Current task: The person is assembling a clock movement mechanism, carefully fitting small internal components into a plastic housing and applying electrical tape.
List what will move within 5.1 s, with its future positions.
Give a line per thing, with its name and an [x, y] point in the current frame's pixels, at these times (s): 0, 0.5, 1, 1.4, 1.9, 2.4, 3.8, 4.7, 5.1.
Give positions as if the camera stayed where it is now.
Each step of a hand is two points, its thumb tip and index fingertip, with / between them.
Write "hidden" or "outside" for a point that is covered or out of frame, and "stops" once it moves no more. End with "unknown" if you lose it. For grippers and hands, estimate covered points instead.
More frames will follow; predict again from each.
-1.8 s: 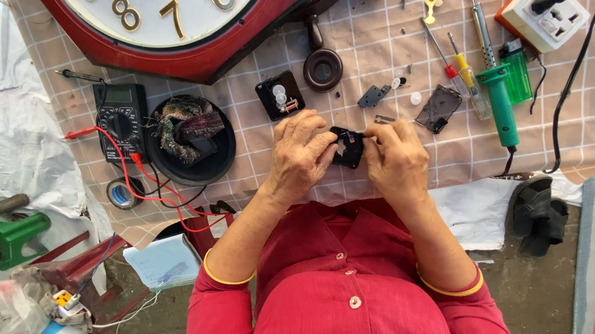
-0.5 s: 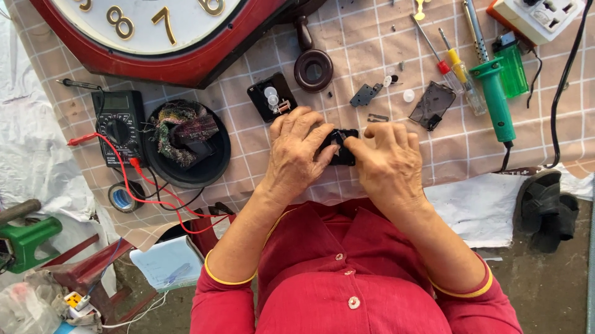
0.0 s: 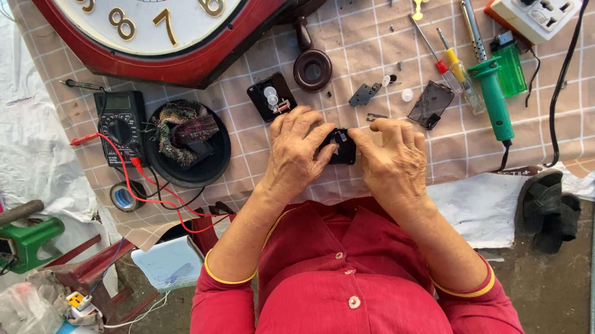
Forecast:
black clock movement housing with copper coil: [271, 96] [271, 96] [271, 96] [271, 96] [271, 96] [271, 96] [272, 98] [272, 102] [271, 109]
small white plastic gear: [270, 92] [270, 92] [270, 92] [270, 92] [270, 92] [270, 92] [267, 96] [267, 101] [266, 105]
left hand: [337, 143]/[332, 125] [338, 143]/[333, 125] [337, 151]/[328, 122] [338, 146]/[333, 121] [342, 149]/[331, 119] [284, 138]/[269, 116] [283, 117]/[251, 97] [282, 123]/[258, 101] [273, 136]/[259, 106]
right hand: [366, 146]/[353, 136] [362, 149]/[353, 141] [358, 146]/[352, 137] [355, 143]/[347, 136] [352, 144]/[348, 140] [382, 138]/[368, 135] [377, 130]/[365, 134] stops

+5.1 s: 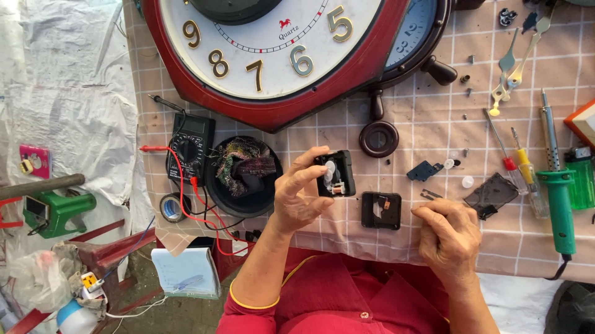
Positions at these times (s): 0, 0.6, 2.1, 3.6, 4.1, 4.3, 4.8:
black clock movement housing with copper coil: [335, 173] [333, 179] [335, 191] [335, 195] [338, 195] [337, 193] [319, 170]
left hand: [332, 201]/[326, 170] [327, 207]/[318, 167] [343, 211]/[324, 194] [326, 190]/[322, 194] [336, 209]/[328, 184] [345, 212]/[333, 176] [325, 188]/[310, 155]
right hand: [430, 210]/[415, 211] [427, 211]/[415, 211] [431, 210]/[415, 210] [425, 214]/[414, 215] [425, 214]/[414, 217] [425, 214]/[414, 217] [392, 202]/[377, 199]

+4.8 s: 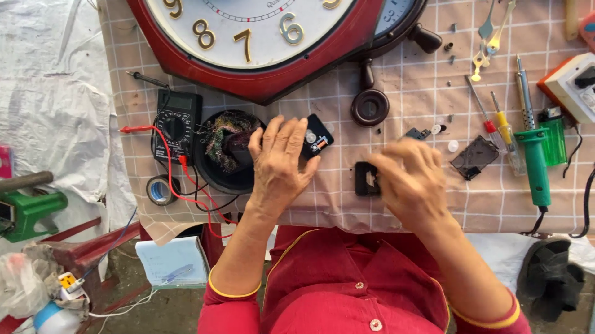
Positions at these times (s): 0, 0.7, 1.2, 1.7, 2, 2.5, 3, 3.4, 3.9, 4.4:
black clock movement housing with copper coil: [312, 136] [310, 141] [311, 143] [311, 143] [311, 143] [306, 146] stops
small white plastic gear: [330, 127] [330, 127] [330, 127] [330, 127] [330, 127] [330, 127] [330, 127] [332, 143] [335, 162] [326, 158]
left hand: [319, 155]/[304, 120] [319, 161]/[303, 125] [317, 162]/[304, 130] [316, 163]/[304, 126] [316, 164]/[305, 128] [313, 168]/[301, 132] [314, 169]/[303, 131] [315, 168]/[302, 130] [314, 167]/[302, 131] [314, 169]/[300, 135]
right hand: [385, 162]/[372, 159] [336, 124]/[340, 125] [331, 124]/[333, 122] [327, 124]/[323, 118] [325, 124]/[322, 118] [325, 127]/[329, 125] [335, 122]/[339, 121] [334, 132]/[337, 135] [336, 161]/[331, 164] [329, 157]/[333, 156]

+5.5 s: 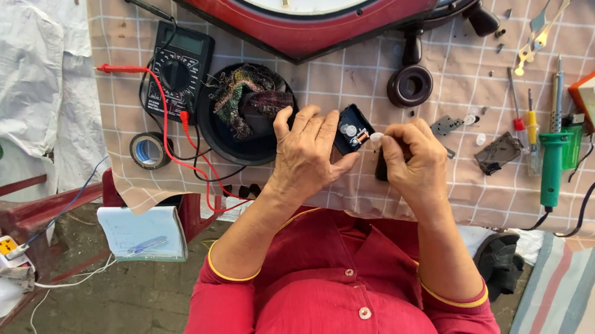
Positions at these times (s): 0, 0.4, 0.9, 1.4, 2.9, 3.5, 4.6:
small white plastic gear: [376, 138] [363, 141] [369, 145] [365, 164] [370, 142] [364, 140] [378, 142]
left hand: [361, 152]/[336, 112] [365, 151]/[339, 114] [360, 152]/[340, 111] [366, 174]/[365, 157] [364, 149]/[351, 113] [363, 151]/[352, 115] [366, 150]/[355, 118]
right hand: [383, 135]/[385, 137] [370, 139]/[374, 139] [376, 144]/[378, 144] [371, 160]/[368, 163] [366, 145]/[377, 133] [359, 144]/[371, 132] [377, 145]/[386, 146]

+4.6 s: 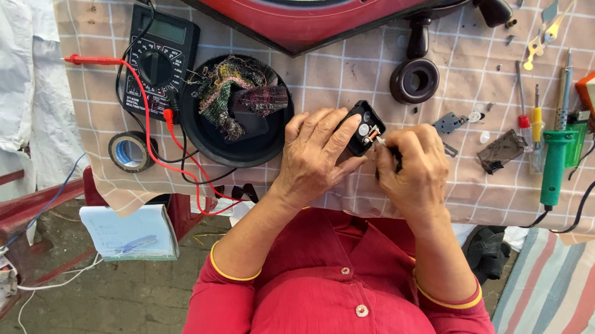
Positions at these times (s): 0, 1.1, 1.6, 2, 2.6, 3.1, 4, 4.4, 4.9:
black clock movement housing with copper coil: [363, 128] [386, 151] [387, 152] [384, 150] [377, 149] stops
small white plastic gear: [381, 141] [455, 150] [453, 150] [407, 168] [380, 152] [386, 157] stops
left hand: [369, 151]/[359, 117] [385, 180]/[383, 142] [385, 178]/[384, 144] [382, 176]/[383, 142] [376, 169]/[381, 140] [379, 173]/[380, 140] stops
right hand: [380, 144]/[390, 145] [466, 157]/[471, 153] [452, 151]/[459, 143] [411, 168]/[411, 159] [384, 160]/[385, 151] [396, 161]/[394, 155] [388, 162]/[393, 153] [386, 162]/[395, 152] [391, 159]/[394, 159]

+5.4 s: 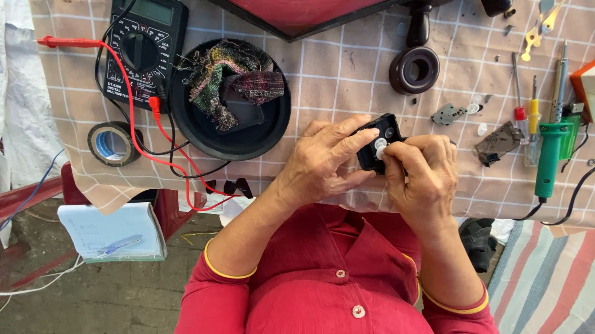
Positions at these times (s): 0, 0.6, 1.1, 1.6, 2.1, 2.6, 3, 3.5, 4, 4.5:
black clock movement housing with copper coil: [378, 142] [377, 142] [373, 147] [372, 148] [372, 147] [370, 145] [369, 145] [375, 140] [392, 128] [396, 130]
small white plastic gear: [381, 153] [379, 150] [382, 154] [384, 158] [381, 154] [377, 152] [375, 147] [385, 138] [401, 125] [402, 128]
left hand: [378, 169]/[378, 130] [377, 166]/[377, 130] [379, 179]/[373, 131] [377, 181]/[369, 133] [377, 181]/[369, 133] [376, 176]/[369, 135] [371, 174]/[367, 140] [371, 172]/[365, 129] [389, 156]/[387, 120] [401, 132]/[398, 125]
right hand: [387, 152]/[389, 152] [384, 151]/[387, 150] [388, 148]/[387, 150] [389, 151]/[390, 153] [385, 150]/[388, 150] [383, 149]/[387, 151] [383, 149]/[385, 154] [433, 150]/[429, 150] [466, 152]/[464, 152] [477, 164]/[477, 163]

